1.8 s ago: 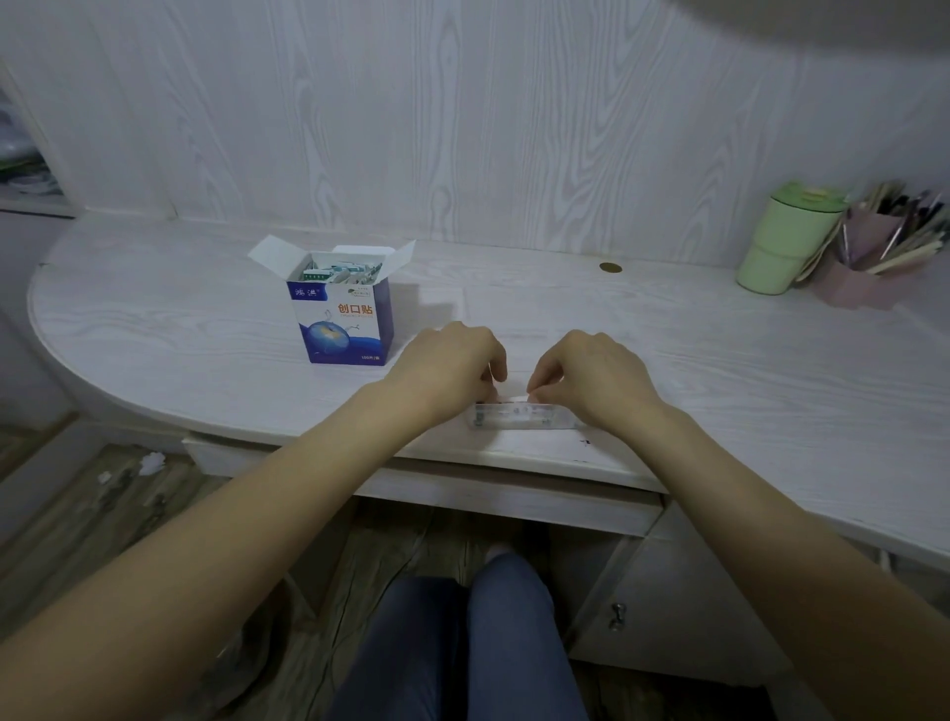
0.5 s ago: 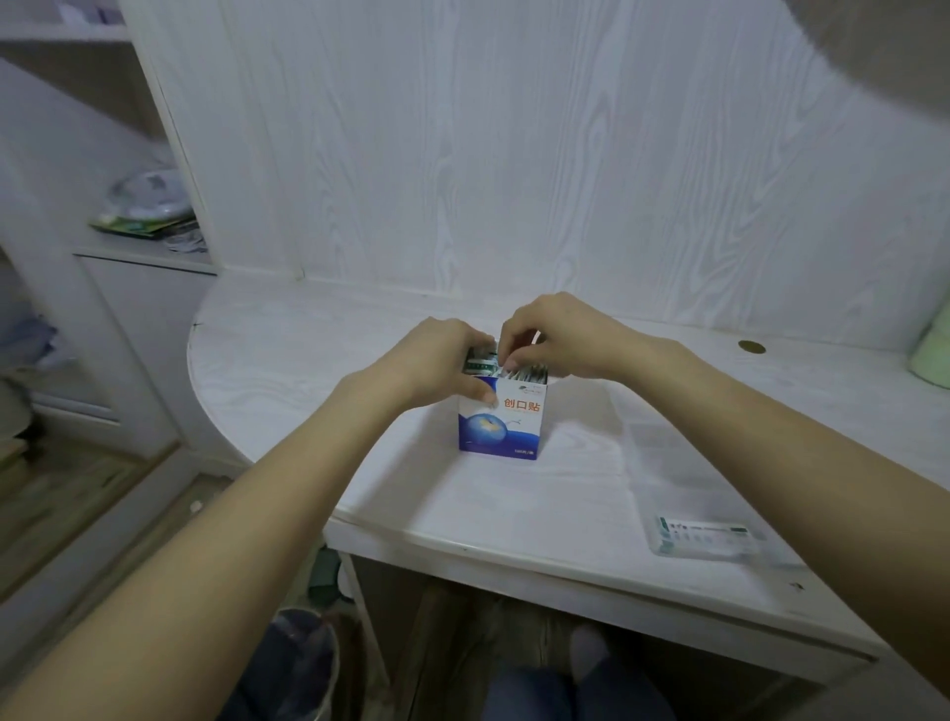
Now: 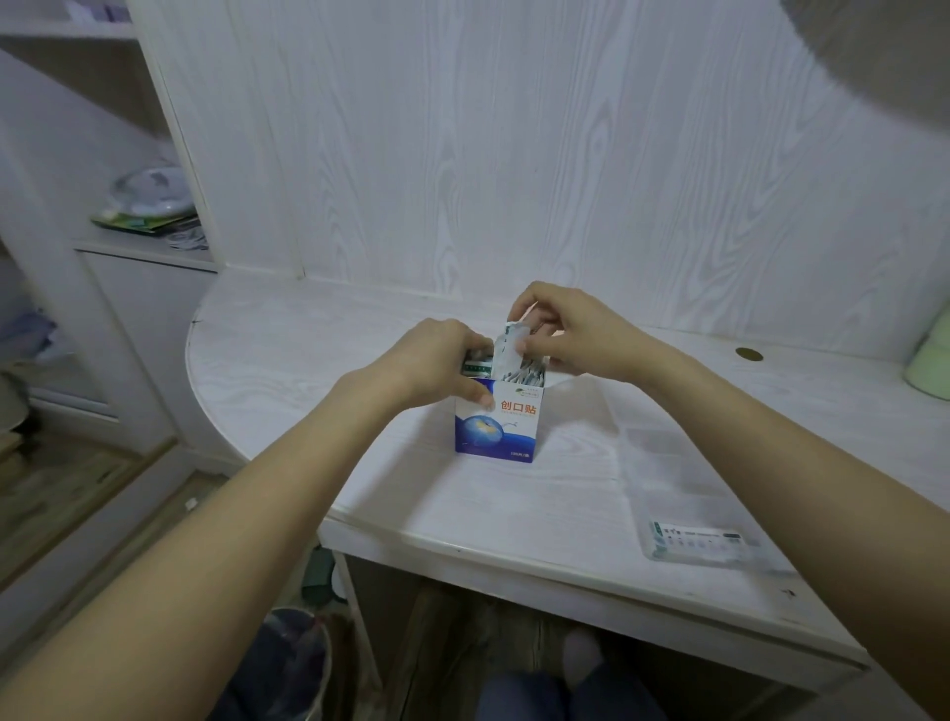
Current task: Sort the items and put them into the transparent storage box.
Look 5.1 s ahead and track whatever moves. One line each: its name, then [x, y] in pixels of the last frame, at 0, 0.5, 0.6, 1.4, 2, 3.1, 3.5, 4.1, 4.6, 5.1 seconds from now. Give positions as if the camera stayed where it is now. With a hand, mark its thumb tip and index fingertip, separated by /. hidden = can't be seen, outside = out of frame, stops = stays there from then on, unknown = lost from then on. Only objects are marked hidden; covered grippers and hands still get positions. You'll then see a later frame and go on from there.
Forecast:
bunch of wrapped bandages: [509, 351] [547, 299] [573, 310] [671, 425] [663, 434] [686, 439] [673, 427] [669, 440] [684, 462] [718, 459]
wrapped bandage: hidden hidden hidden [750, 502] [704, 546] [713, 549] [713, 549] hidden hidden hidden
wrapped bandage: hidden hidden hidden hidden hidden hidden [726, 470] [700, 534] [702, 541] [721, 548]
left hand: [495, 401]/[500, 358] [560, 312]/[534, 275] [581, 287]/[590, 308] [675, 438]/[680, 437] [667, 444]/[675, 442] [691, 456]/[700, 451] [688, 433]/[696, 448] [684, 452]/[684, 465] [695, 476]/[686, 479] [736, 462]/[742, 466]
right hand: [517, 340]/[514, 329] [570, 283]/[572, 285] [593, 293]/[591, 296] [754, 471]/[740, 479] [695, 522]/[687, 522] [717, 482]/[704, 441] [742, 449]/[742, 445] [715, 513]/[718, 513] [708, 510]/[710, 503] [736, 471]/[738, 446]

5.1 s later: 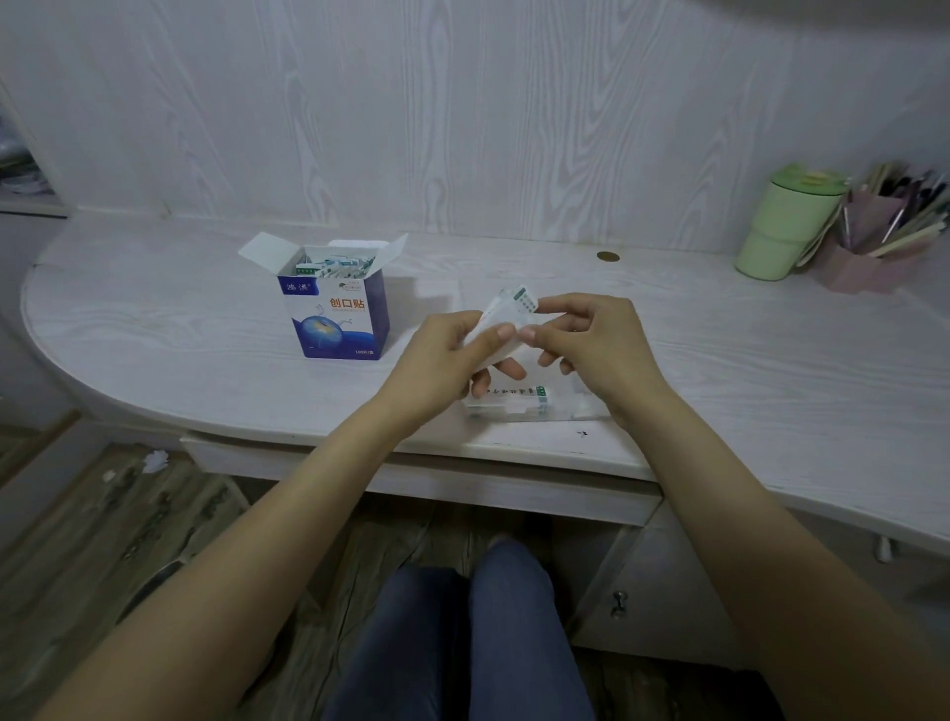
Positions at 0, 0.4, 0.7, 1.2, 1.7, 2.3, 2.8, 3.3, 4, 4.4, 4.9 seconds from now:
bunch of wrapped bandages: [502, 320] [479, 301] [476, 297] [474, 292] [472, 291] [481, 306] [455, 298] [453, 298] [467, 305] [475, 304] [449, 292]
wrapped bandage: hidden hidden hidden hidden hidden [502, 335] [499, 346] [506, 390] [506, 399] [506, 399] hidden
wrapped bandage: hidden hidden hidden hidden hidden hidden hidden hidden hidden [497, 336] [505, 387]
left hand: [512, 319]/[525, 325] [474, 302]/[490, 326] [471, 298]/[488, 321] [470, 294]/[486, 316] [468, 291]/[485, 313] [498, 319]/[511, 320] [447, 295]/[471, 315] [446, 294]/[468, 315] [466, 303]/[483, 309] [471, 310]/[494, 329] [445, 300]/[465, 308]
right hand: [522, 331]/[529, 311] [548, 325]/[548, 340] [530, 371]/[532, 367] [513, 381]/[512, 388] [503, 384]/[505, 386] [511, 322]/[516, 311] [531, 333]/[535, 328] [529, 375]/[522, 371] [515, 374]/[502, 363] [530, 318]/[527, 314] [529, 373]/[526, 375]

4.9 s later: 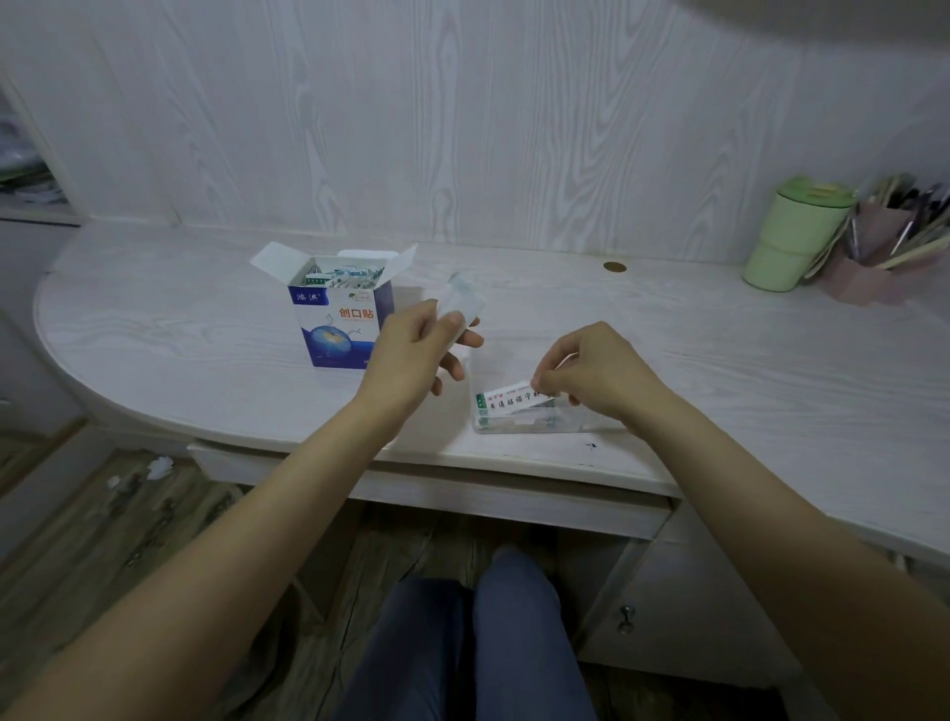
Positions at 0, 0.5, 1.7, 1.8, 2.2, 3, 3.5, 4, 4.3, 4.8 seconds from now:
bunch of wrapped bandages: [459, 303] [458, 299] [472, 303] [480, 302] [481, 305] hidden hidden hidden hidden hidden
wrapped bandage: hidden hidden [521, 375] [523, 387] [513, 405] [517, 405] hidden hidden hidden hidden
wrapped bandage: hidden hidden hidden hidden hidden [516, 350] [521, 402] [515, 411] stops
left hand: [454, 311]/[474, 319] [455, 302]/[475, 313] [448, 294]/[481, 315] [455, 298]/[484, 311] [460, 296]/[480, 307] [509, 348]/[522, 328] [502, 389]/[499, 385] [497, 384]/[493, 381] [461, 334]/[457, 326] [337, 315]/[337, 241]
right hand: [538, 384]/[535, 386] [522, 391]/[526, 387] [550, 356]/[544, 353] [548, 364]/[544, 365] [531, 390]/[531, 390] [539, 341]/[535, 334] [545, 390]/[541, 387] [534, 395]/[550, 389] [509, 328]/[547, 366] [372, 228]/[363, 229]

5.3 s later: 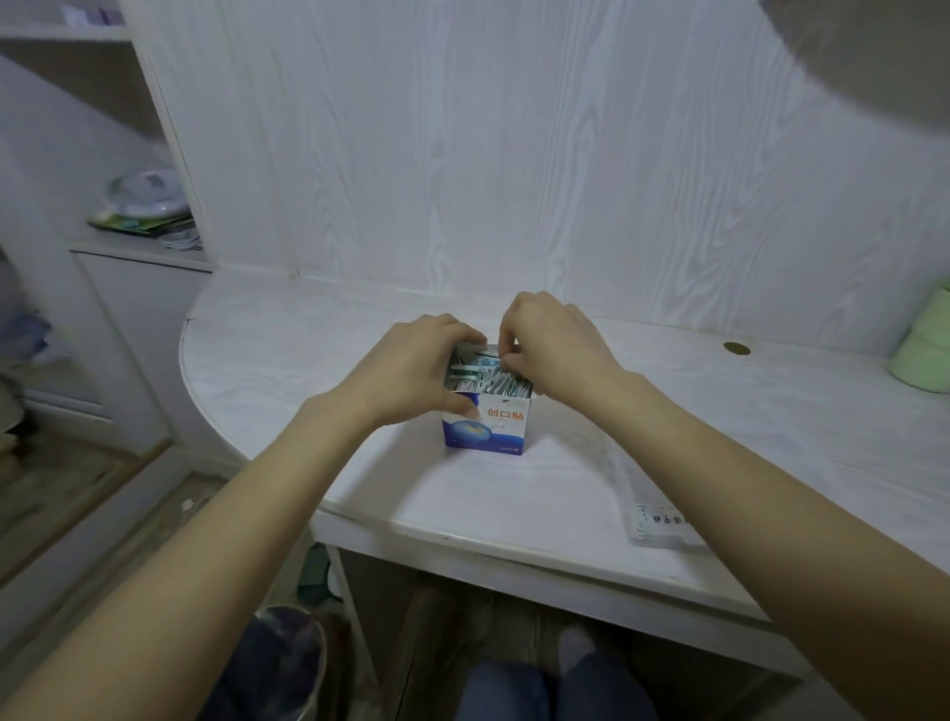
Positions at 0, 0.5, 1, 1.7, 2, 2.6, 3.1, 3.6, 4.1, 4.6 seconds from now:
bunch of wrapped bandages: hidden hidden [538, 313] [651, 406] [683, 412] [651, 410] [639, 409] [656, 408] [676, 404] [643, 395]
wrapped bandage: hidden hidden hidden hidden [714, 467] [731, 486] [692, 517] [688, 530] [696, 528] [696, 528]
wrapped bandage: hidden hidden hidden hidden hidden hidden hidden hidden [727, 447] [735, 465]
left hand: [478, 409]/[483, 337] [479, 413]/[488, 341] [491, 412]/[489, 319] [656, 411]/[662, 411] [689, 425]/[690, 417] [655, 419]/[645, 412] [641, 413]/[631, 401] [661, 415]/[646, 398] [687, 417]/[678, 397] [653, 404]/[641, 402]
right hand: [512, 341]/[504, 350] [510, 347]/[510, 351] [561, 286]/[557, 299] [671, 401]/[669, 394] [716, 430]/[722, 417] [742, 463]/[747, 462] [695, 487]/[699, 485] [690, 501]/[682, 505] [727, 424]/[722, 422] [732, 457]/[725, 439]

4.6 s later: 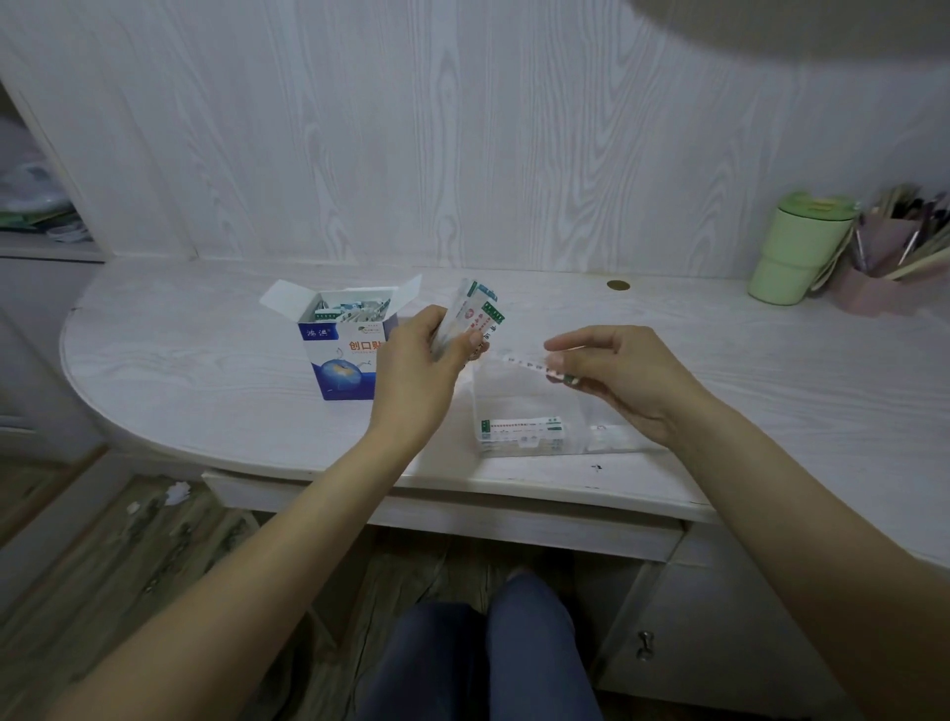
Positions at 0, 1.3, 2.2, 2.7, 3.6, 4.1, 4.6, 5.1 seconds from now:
bunch of wrapped bandages: [468, 318] [485, 325] [476, 325] [510, 327] [551, 366] [551, 366] [550, 351] [466, 332]
wrapped bandage: [534, 367] [520, 430] hidden hidden hidden hidden hidden hidden
wrapped bandage: hidden [511, 372] [514, 435] [532, 430] stops
wrapped bandage with blue print: hidden hidden hidden [540, 332] [630, 432] [627, 436] [619, 437] [619, 437]
left hand: [475, 325]/[469, 326] [495, 341]/[497, 331] [491, 341]/[490, 325] [529, 332]/[535, 330] [555, 359]/[542, 383] [555, 358]/[545, 380] [554, 347]/[560, 360] [474, 327]/[486, 348]
right hand: [549, 365]/[546, 351] [535, 340]/[538, 324] [531, 411]/[534, 412] [545, 334]/[550, 309] [642, 414]/[641, 414] [642, 416]/[624, 414] [612, 411]/[613, 412] [551, 361]/[548, 359]

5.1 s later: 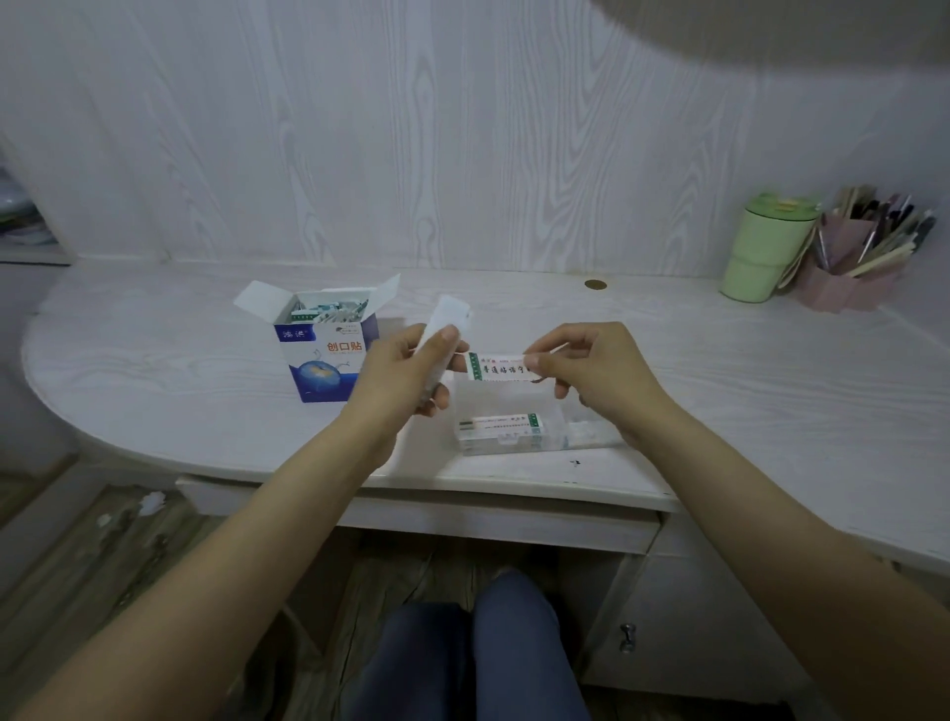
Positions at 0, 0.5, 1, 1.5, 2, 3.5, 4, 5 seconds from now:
bunch of wrapped bandages: [444, 332] [425, 340] [477, 354] [467, 339] [453, 344] [433, 348] [477, 351] [476, 346]
wrapped bandage: [503, 367] [496, 426] [499, 428] [499, 428] [499, 428] hidden hidden hidden
wrapped bandage: hidden hidden hidden [492, 377] [507, 367] [487, 428] [498, 427] hidden
wrapped bandage: hidden hidden hidden hidden hidden hidden [487, 375] [496, 428]
left hand: [451, 326]/[465, 347] [436, 340]/[443, 349] [500, 369]/[495, 353] [489, 357]/[490, 342] [463, 344]/[474, 347] [440, 342]/[452, 347] [485, 351]/[502, 360] [485, 353]/[486, 323]
right hand: [529, 359]/[526, 357] [511, 404]/[518, 407] [492, 357]/[490, 361] [509, 361]/[506, 355] [529, 332]/[522, 353] [491, 412]/[495, 409] [499, 351]/[498, 335] [508, 411]/[510, 406]

